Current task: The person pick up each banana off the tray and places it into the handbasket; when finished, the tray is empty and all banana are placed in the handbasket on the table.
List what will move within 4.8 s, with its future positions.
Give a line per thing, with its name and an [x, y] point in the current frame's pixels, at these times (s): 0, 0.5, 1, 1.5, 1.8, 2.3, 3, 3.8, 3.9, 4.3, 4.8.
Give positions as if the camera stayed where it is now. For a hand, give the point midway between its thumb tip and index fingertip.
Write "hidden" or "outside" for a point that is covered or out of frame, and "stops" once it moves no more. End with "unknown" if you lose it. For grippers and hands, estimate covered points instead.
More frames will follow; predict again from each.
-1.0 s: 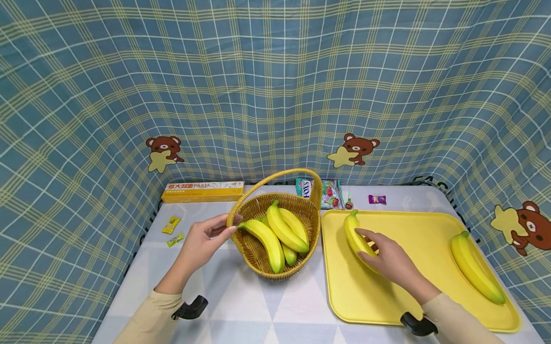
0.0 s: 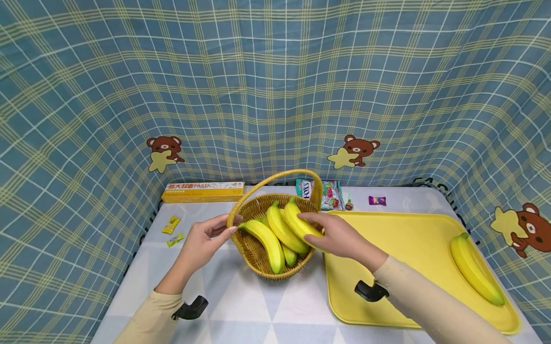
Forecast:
yellow banana: [474, 270] [474, 270] [474, 270] [474, 270] [474, 270] [474, 270] [474, 270] [474, 270] [474, 270] [474, 270] [465, 262]
right hand: [299, 227] [285, 218] [286, 216] [287, 217] [289, 211] [294, 218] [298, 215] [374, 233] [390, 236] [440, 246] [462, 257]

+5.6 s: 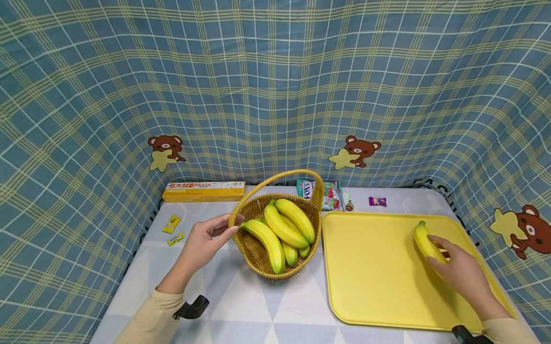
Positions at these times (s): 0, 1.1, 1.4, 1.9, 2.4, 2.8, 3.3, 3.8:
yellow banana: [432, 253] [352, 249] [323, 241] [277, 239] [258, 249] stops
right hand: [426, 248] [346, 240] [314, 233] [266, 224] [244, 231] [244, 242] [247, 248] [250, 246]

